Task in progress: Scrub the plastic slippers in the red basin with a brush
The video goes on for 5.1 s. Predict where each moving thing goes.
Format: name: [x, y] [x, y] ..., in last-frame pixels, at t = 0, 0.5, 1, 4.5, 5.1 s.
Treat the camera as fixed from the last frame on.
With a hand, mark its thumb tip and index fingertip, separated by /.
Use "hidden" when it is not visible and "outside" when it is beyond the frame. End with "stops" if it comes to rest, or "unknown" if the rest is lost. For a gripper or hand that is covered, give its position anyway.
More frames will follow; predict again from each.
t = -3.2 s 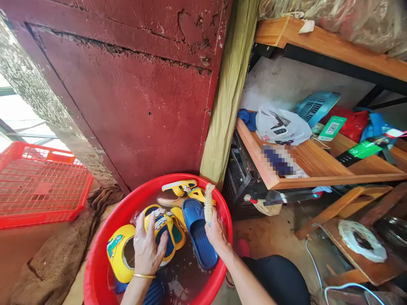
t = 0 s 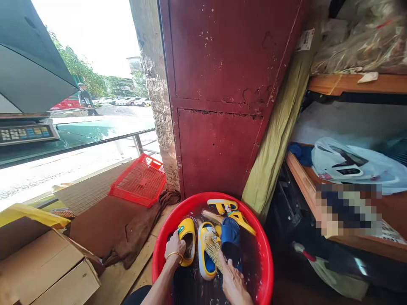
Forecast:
scrub brush with blue handle: hidden hidden [220, 272] [225, 229] [231, 239]
yellow dinosaur slipper: [186, 240] [192, 228] [208, 231] [217, 241] [216, 245]
left hand: [179, 241]/[180, 232] [185, 236]/[191, 223] [206, 238]/[202, 229] [215, 241]/[213, 238] [218, 252]/[217, 242]

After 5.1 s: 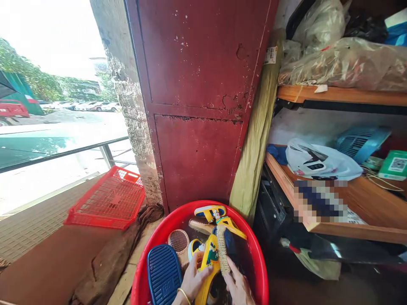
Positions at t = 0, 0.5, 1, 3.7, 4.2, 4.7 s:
scrub brush with blue handle: [223, 249] [216, 254] [206, 259] [212, 287] [212, 297] [218, 290]
yellow dinosaur slipper: [209, 264] [206, 269] [200, 269] [199, 256] [198, 260] [201, 259]
left hand: [211, 269]/[209, 256] [203, 290]/[199, 265] [207, 299]/[205, 283] [195, 240]/[203, 246] [195, 241]/[195, 237] [204, 250]/[198, 238]
right hand: [227, 272]/[224, 256] [222, 281]/[218, 260] [212, 290]/[208, 265] [201, 271]/[197, 262] outside/[202, 294] [212, 289]/[204, 280]

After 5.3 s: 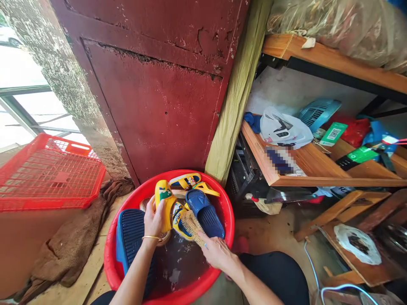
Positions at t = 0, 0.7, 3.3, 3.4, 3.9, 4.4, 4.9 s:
scrub brush with blue handle: [194, 230] [195, 234] [203, 234] [209, 241] [192, 212] [205, 246] [201, 219]
yellow dinosaur slipper: [163, 208] [153, 215] [159, 219] stops
large blue slipper: [205, 214] [205, 214] [197, 217] [199, 218] [192, 213] [195, 220] [188, 217]
left hand: [164, 202]/[159, 195] [152, 209]/[149, 199] [188, 225]/[187, 212] [187, 226]/[186, 212] [183, 230]/[187, 212] [184, 232]/[192, 215] [183, 231]/[185, 216]
right hand: [204, 248]/[197, 232] [208, 254]/[199, 237] [215, 250]/[206, 243] [223, 253]/[214, 248] [202, 228]/[196, 220] [221, 260]/[214, 257] [207, 231]/[202, 221]

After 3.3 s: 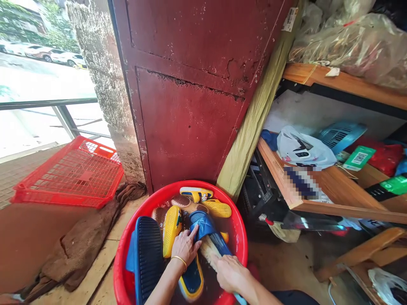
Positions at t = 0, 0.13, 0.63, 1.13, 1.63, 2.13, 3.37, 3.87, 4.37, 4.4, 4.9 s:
scrub brush with blue handle: [213, 255] [220, 264] [203, 227] [216, 270] [211, 237] [209, 226] [221, 238] [198, 249] [193, 249] [200, 243] [212, 235]
large blue slipper: [209, 234] [211, 236] [205, 229] [207, 238] [200, 233] [200, 233] [225, 247] stops
large blue slipper: [148, 258] [148, 258] [148, 258] [148, 258] [148, 258] [148, 258] [175, 266] [181, 302] [187, 280] [188, 279] [188, 254]
left hand: [198, 242]/[197, 226] [196, 243]/[197, 227] [193, 247]/[197, 227] [193, 249]/[203, 231] [192, 248]/[195, 231] [199, 241]/[202, 230] [169, 238]/[169, 224] [198, 273]/[194, 249] unknown
right hand: [226, 277]/[216, 266] [235, 282]/[224, 274] [213, 247]/[206, 238] [233, 290]/[225, 285] [219, 252]/[213, 239] [218, 244]/[212, 230] [224, 254]/[222, 237] [213, 278]/[206, 253] [214, 277]/[204, 257] [217, 273]/[207, 254] [222, 265]/[215, 244]

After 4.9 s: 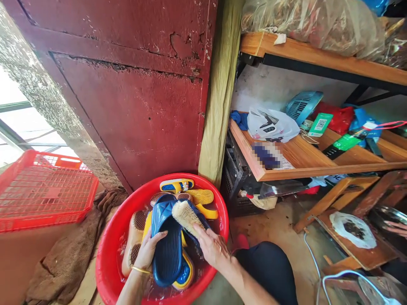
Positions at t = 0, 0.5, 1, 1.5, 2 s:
scrub brush with blue handle: [190, 220] [186, 240] [214, 219] [164, 228] [172, 233]
large blue slipper: [167, 241] [170, 231] [162, 215] [153, 235] [153, 235]
left hand: [167, 229]/[163, 219] [173, 224]/[163, 211] [153, 211]/[149, 204] [146, 232]/[129, 236] [142, 238]/[136, 244]
right hand: [202, 243]/[194, 227] [183, 242]/[174, 229] [214, 233]/[210, 220] [178, 252]/[172, 235] [185, 250]/[179, 237]

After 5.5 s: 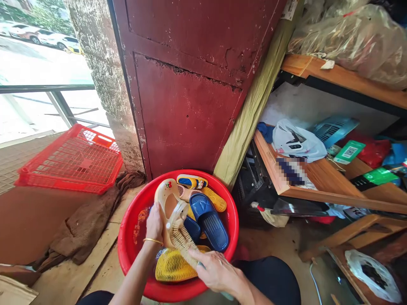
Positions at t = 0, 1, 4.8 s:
scrub brush with blue handle: [186, 247] [213, 188] [219, 196]
beige slipper with brown tread: [171, 211] [188, 202] [188, 202]
right hand: [201, 265]/[189, 249] [216, 209]/[219, 193] [220, 211]/[221, 202]

